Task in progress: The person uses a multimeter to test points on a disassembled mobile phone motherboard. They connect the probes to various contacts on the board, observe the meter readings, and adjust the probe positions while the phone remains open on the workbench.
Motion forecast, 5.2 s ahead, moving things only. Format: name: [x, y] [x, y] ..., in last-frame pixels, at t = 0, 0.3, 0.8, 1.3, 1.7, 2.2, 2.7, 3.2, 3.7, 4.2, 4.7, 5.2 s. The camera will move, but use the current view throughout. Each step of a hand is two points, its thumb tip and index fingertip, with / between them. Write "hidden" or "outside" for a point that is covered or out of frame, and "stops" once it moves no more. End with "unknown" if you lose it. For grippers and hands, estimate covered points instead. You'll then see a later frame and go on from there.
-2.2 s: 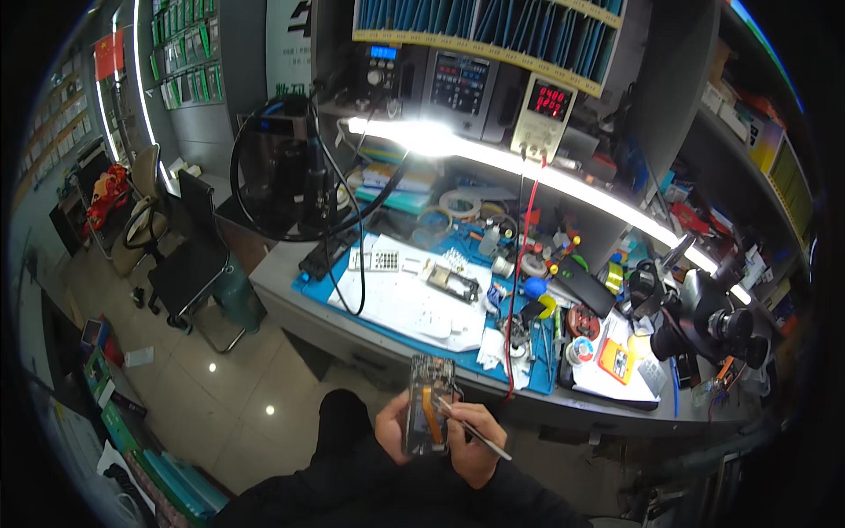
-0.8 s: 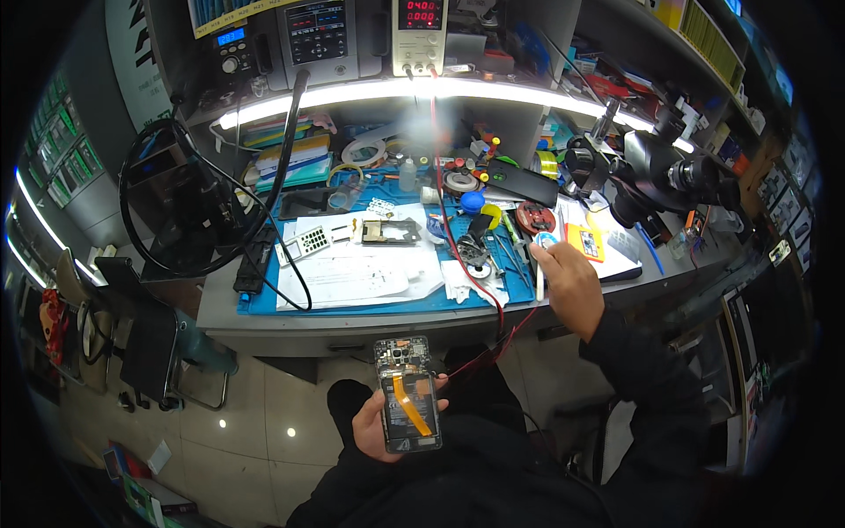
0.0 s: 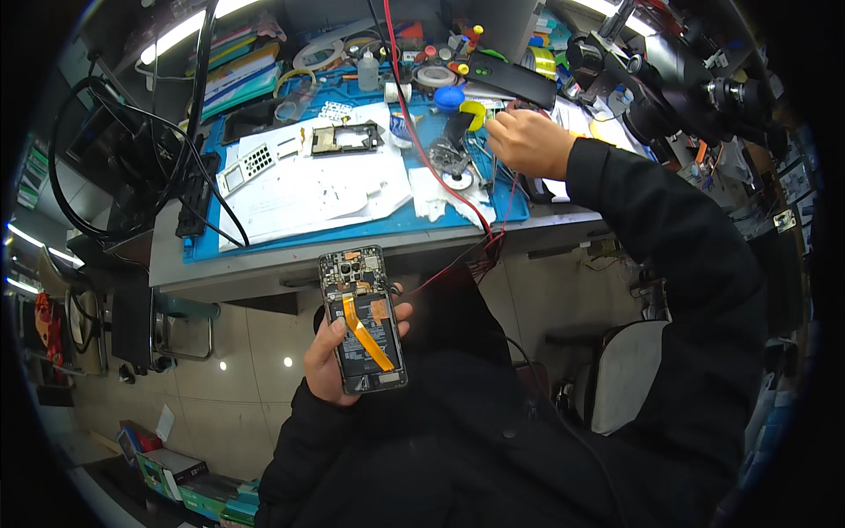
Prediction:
opened smartphone with orange flex cable: [363, 319] [367, 330] [375, 321] [379, 305] [381, 300] [383, 304] [326, 276] [281, 235] stops
red and black test leads: [485, 227] [485, 227] [485, 227] [468, 220] [468, 221] [470, 224] [475, 234] [473, 236] [476, 242] [472, 240] [475, 218] [478, 249]
left hand: [338, 318]/[373, 279] [344, 330]/[374, 287] [343, 316]/[378, 273] [326, 298]/[385, 267] [333, 301]/[389, 273] [341, 301]/[394, 280] [273, 252]/[322, 239] [271, 218]/[266, 202] [273, 224]/[262, 203] [278, 268]/[232, 232] [373, 361]/[368, 331] [410, 337]/[423, 319]
right hand: [500, 149]/[508, 145] [498, 143]/[507, 139] [507, 152]/[503, 149] [411, 279]/[432, 270] [402, 272]/[415, 284] [406, 273]/[420, 284] [457, 292]/[448, 298] [453, 311]/[445, 314] [434, 308]/[426, 308] [510, 215]/[517, 213] [507, 189]/[512, 185] [490, 286]/[496, 276]

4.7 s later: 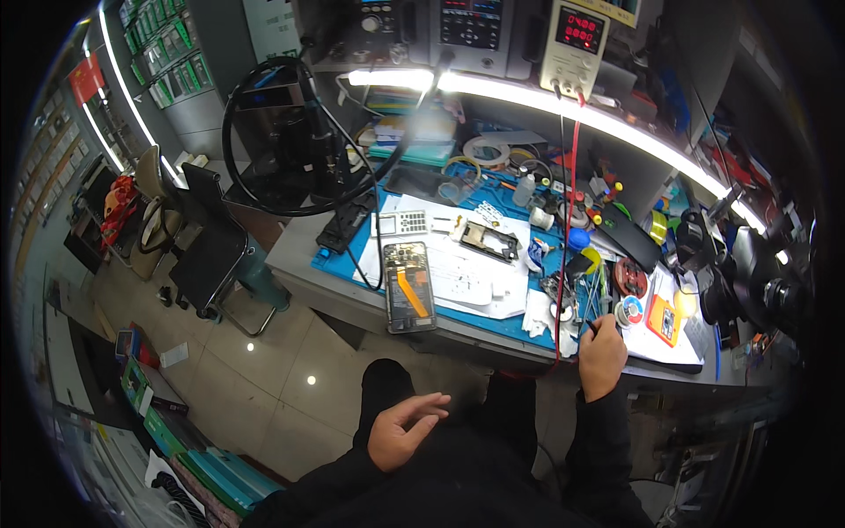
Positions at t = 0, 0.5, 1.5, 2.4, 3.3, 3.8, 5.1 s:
red and black test leads: [557, 343] [553, 368] [542, 367] [553, 360] [546, 342] [540, 357] [538, 338]
left hand: [432, 420]/[440, 396] [472, 414]/[487, 405] [417, 396]/[429, 398] [427, 399]/[430, 398] [468, 194]/[458, 184] [465, 182]/[458, 170] [472, 335]/[472, 341]
right hand: [592, 329]/[597, 327] [551, 400]/[560, 395] [515, 418]/[512, 406] [424, 417]/[435, 399] [481, 339]/[490, 333] [480, 340]/[486, 331] [529, 350]/[527, 339]

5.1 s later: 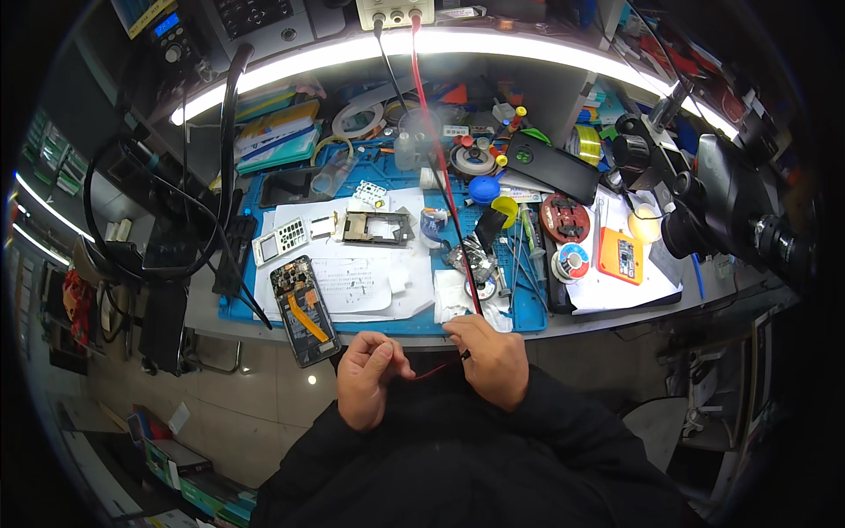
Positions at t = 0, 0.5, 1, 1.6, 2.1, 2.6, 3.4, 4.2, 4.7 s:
red and black test leads: [474, 310] [514, 298] [507, 297] [506, 296] [503, 298] [502, 300] [501, 300] [500, 301] [509, 295]
left hand: [384, 344]/[388, 348] [423, 356]/[419, 357] [458, 317]/[456, 313] [441, 313]/[432, 314] [409, 259]/[399, 261] [410, 247]/[398, 252] [405, 286]/[400, 288] [405, 247]/[397, 250] [396, 279]/[389, 272]
right hand: [458, 338]/[450, 328] [488, 334]/[495, 319] [488, 334]/[488, 321] stops

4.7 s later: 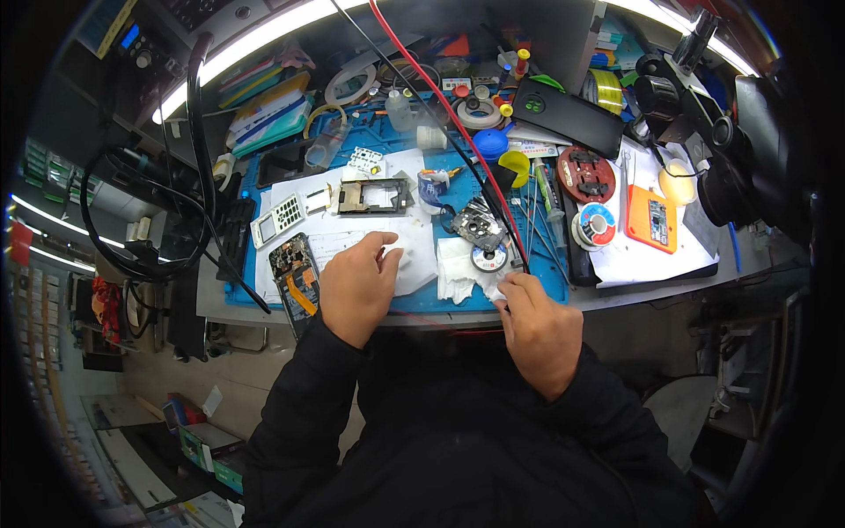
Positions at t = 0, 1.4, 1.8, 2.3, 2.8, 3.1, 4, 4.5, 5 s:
red and black test leads: [524, 265] [502, 239] [491, 251] [467, 277] [468, 289] [474, 293] [498, 325] [468, 257] [474, 312]
white tissue: [459, 271] [461, 252] [470, 270] [463, 289] [455, 301] [430, 299] [433, 374] [401, 343] [356, 90]
left hand: [397, 251]/[390, 244] [459, 297]/[463, 279] [450, 299]/[453, 299] [454, 291]/[466, 288] [438, 314]/[448, 306] [415, 322]/[420, 309] [431, 384]/[422, 381] [415, 384]/[426, 352] [406, 366]/[414, 331]
right hand: [500, 305]/[505, 289] [471, 280]/[479, 263] [491, 283]/[498, 285] [472, 311]/[477, 281] [476, 312]/[477, 281] [473, 304]/[486, 292] [427, 387]/[427, 365] [360, 345]/[371, 356] [374, 247]/[367, 229]

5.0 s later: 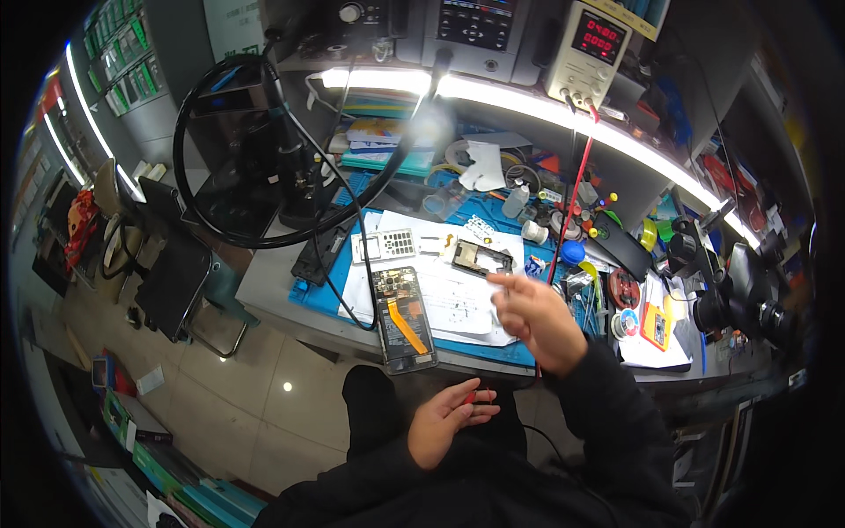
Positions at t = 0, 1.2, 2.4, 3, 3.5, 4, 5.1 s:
red and black test leads: [537, 370] [534, 363] [540, 378] [550, 377] [540, 386] [539, 384] [532, 386]
small clear plastic bag: [442, 201] [442, 201] [447, 183] [533, 439] [511, 440] [490, 440] [507, 432]
left hand: [469, 406]/[476, 379] [467, 284]/[458, 264] [449, 181]/[440, 185] [542, 451]/[540, 447] [511, 457]/[512, 452] [500, 440]/[495, 438] [505, 431]/[506, 432]
right hand: [502, 300]/[485, 284] [534, 382]/[532, 376] [567, 378]/[560, 365] [548, 416]/[552, 405] [514, 426]/[506, 406] [532, 409]/[524, 399] [513, 435]/[521, 427]

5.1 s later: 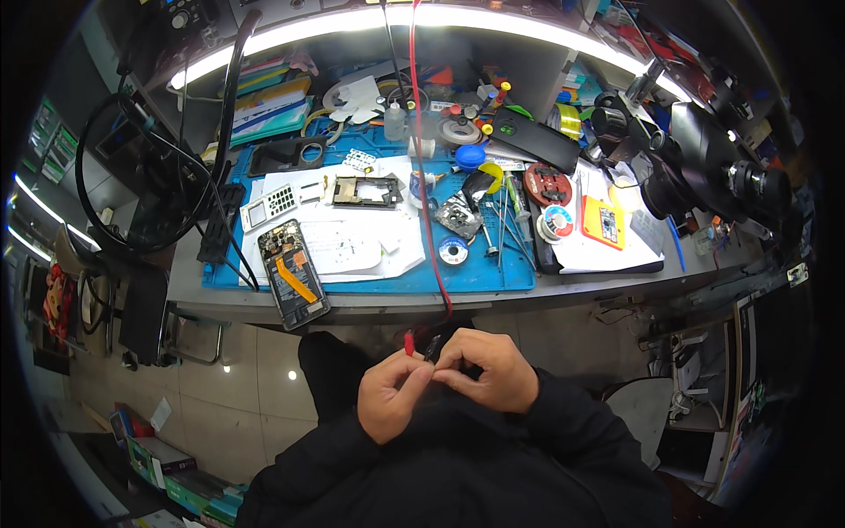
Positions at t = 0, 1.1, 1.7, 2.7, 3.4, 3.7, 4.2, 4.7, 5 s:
red and black test leads: [446, 317] [444, 316] [447, 307] [445, 297] [447, 304] stops
small clear plastic bag: [430, 374] [426, 382] [432, 363] [397, 300] [398, 300] [399, 305] stops
small blue and white solder wick spool: [453, 252] [453, 252] [453, 252] [453, 252] [453, 252] [453, 252] [453, 252] [459, 255] [484, 227]
left hand: [427, 372]/[432, 373] [425, 377]/[432, 384] [437, 362]/[446, 354] [404, 285]/[395, 253] [401, 286]/[398, 260] [399, 293]/[394, 265] [395, 290]/[389, 266] [395, 290]/[392, 271] [397, 289]/[393, 272]
right hand: [436, 376]/[441, 367] [434, 385]/[441, 375] [443, 352]/[448, 350] [472, 250]/[473, 243] [509, 228]/[513, 225] [499, 246]/[507, 241] [451, 265]/[458, 249] [454, 264]/[453, 245] [479, 235]/[481, 217]

